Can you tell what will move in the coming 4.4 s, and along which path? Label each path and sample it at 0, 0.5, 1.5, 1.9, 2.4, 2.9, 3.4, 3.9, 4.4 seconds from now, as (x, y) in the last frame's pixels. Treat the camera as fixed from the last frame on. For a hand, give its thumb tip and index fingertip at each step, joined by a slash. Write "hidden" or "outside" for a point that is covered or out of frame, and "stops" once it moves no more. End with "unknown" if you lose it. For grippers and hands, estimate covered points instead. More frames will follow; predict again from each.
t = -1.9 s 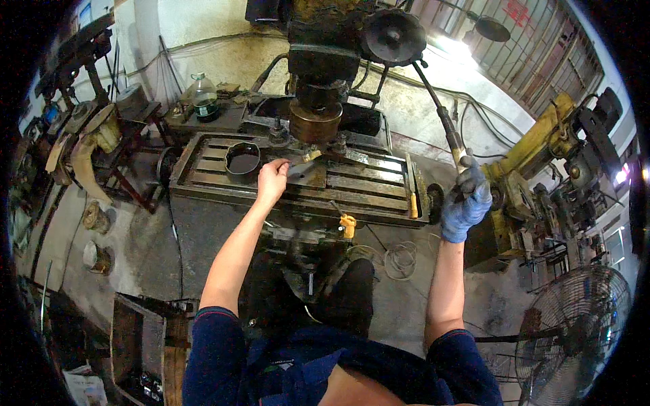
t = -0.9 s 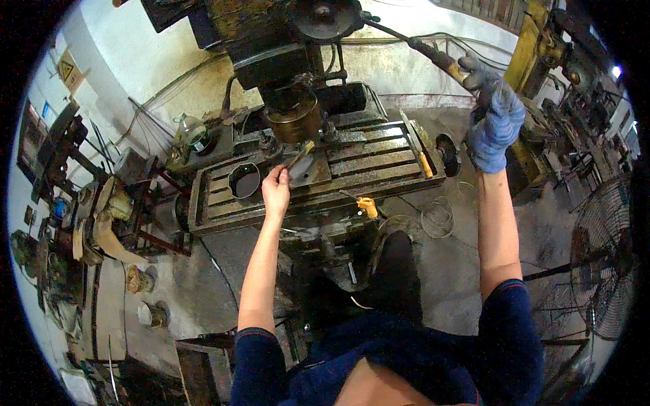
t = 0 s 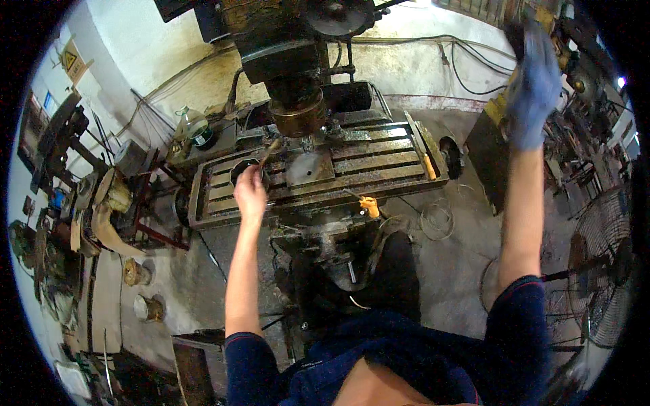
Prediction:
small wooden-handled brush: (266, 156) (243, 168) (239, 177) stops
yellow-handled screwdriver: (368, 204) (374, 200) (335, 173) (332, 264) (322, 266) (312, 298) (313, 294) (315, 294) (298, 302)
small shiny metal part: (307, 145) (307, 145) (286, 236) (281, 263) (259, 295) (240, 324) outside hidden hidden
small shiny metal part: hidden hidden hidden hidden hidden hidden hidden outside (209, 305)
left hand: (256, 171)/(255, 164) (243, 190)/(238, 183) (235, 263)/(229, 256) (275, 258)/(275, 253) (269, 239)/(275, 237) (251, 299)/(250, 291) outside outside (205, 304)/(206, 298)
right hand: (521, 51)/(519, 32) (371, 215)/(373, 209) (345, 190)/(361, 183) (345, 287)/(342, 263) (337, 282)/(350, 268) (329, 305)/(339, 293) (334, 297)/(338, 287) (336, 296)/(339, 285) (317, 307)/(322, 293)

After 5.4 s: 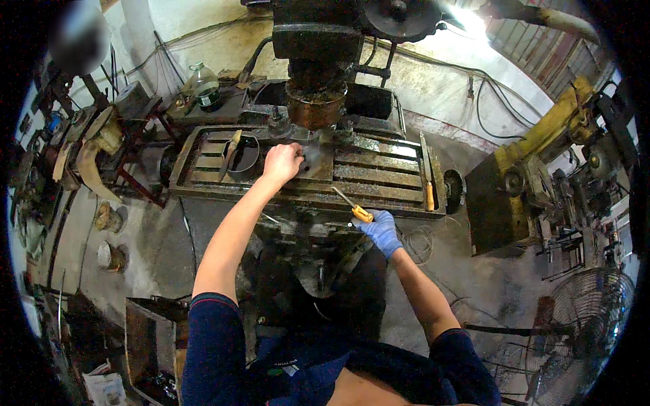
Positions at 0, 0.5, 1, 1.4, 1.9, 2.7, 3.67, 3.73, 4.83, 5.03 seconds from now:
small wooden-handled brush: (231, 152) (231, 152) (231, 152) (231, 152) (231, 152) (235, 158) (268, 147) (276, 144) (227, 149) (228, 151)
long machine feed lever: (533, 14) (533, 14) (538, 14) (493, 108) (489, 104) (502, 106) (499, 107) (497, 108) (474, 120) (472, 128)
small shiny metal part: (302, 152) (311, 139) (311, 137) (314, 138) (305, 139) (310, 141) stops
left hand: (303, 159)/(298, 152) (313, 145)/(309, 139) (311, 144)/(302, 139) (314, 143)/(301, 142) (300, 143)/(292, 132) (227, 171)/(228, 161) (249, 158)/(257, 158) (261, 150)/(269, 149) (223, 162)/(220, 154) (227, 166)/(224, 155)
right hand: (354, 222)/(357, 216) (385, 237)/(390, 230) unknown

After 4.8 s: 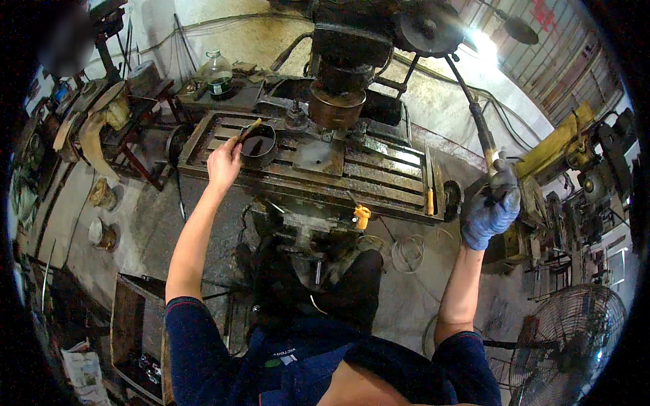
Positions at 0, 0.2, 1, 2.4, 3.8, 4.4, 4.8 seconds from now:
long machine feed lever: (482, 129) (480, 135) (496, 136) (542, 69) stops
yellow-handled screwdriver: (362, 213) (362, 213) (362, 213) (362, 213) (343, 178) (389, 200) (363, 213)
small shiny metal part: hidden hidden hidden (117, 317) (210, 249) (306, 167) (316, 151)
left hand: (240, 145)/(237, 138) (242, 150)/(240, 140) (111, 288)/(104, 283) (112, 313)/(116, 313) (205, 241)/(208, 241) (313, 175)/(310, 171) (313, 155)/(313, 148)
right hand: (511, 192)/(494, 182) (507, 192)/(490, 191) (517, 173)/(520, 161) (461, 200)/(465, 189) (340, 198)/(353, 198) (376, 213)/(378, 208) (361, 225)/(371, 225)

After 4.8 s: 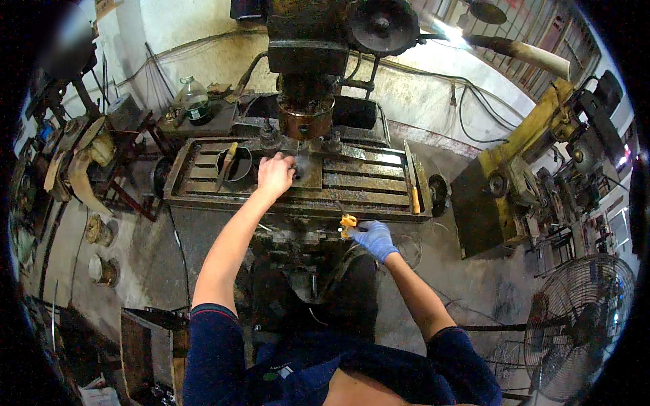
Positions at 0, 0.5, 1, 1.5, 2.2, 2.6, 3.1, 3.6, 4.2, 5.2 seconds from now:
long machine feed lever: (506, 47) (506, 47) (506, 47) (480, 101) (477, 99) (474, 106) (459, 114) (466, 120) (464, 122) (480, 101)
small shiny metal part: (294, 165) (302, 149) (300, 148) (302, 148) (300, 149) (300, 149) hidden hidden hidden (302, 148)
small shiny metal part: hidden hidden hidden hidden hidden hidden hidden hidden (158, 384) (199, 237)
left hand: (292, 170)/(291, 163) (304, 157)/(302, 149) (302, 154)/(294, 149) (304, 155)/(293, 155) (302, 153)/(287, 153) (299, 155)/(288, 152) (267, 190)/(266, 179) (130, 355)/(126, 351) (162, 393)/(157, 389) (191, 236)/(192, 232)
right hand: (349, 233)/(360, 231) (390, 233)/(395, 228) (493, 118)/(494, 101) (538, 152)/(522, 138) (529, 150)/(511, 133) (517, 157)/(500, 150) (498, 162)/(484, 157) (485, 149)/(486, 145) (484, 157)/(482, 149) (527, 138)/(516, 121)

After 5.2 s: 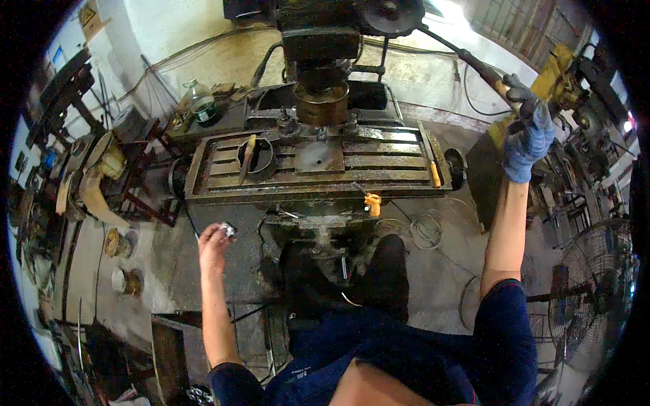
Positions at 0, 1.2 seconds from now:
right hand: (534, 105)/(522, 90) (364, 211)/(375, 204)

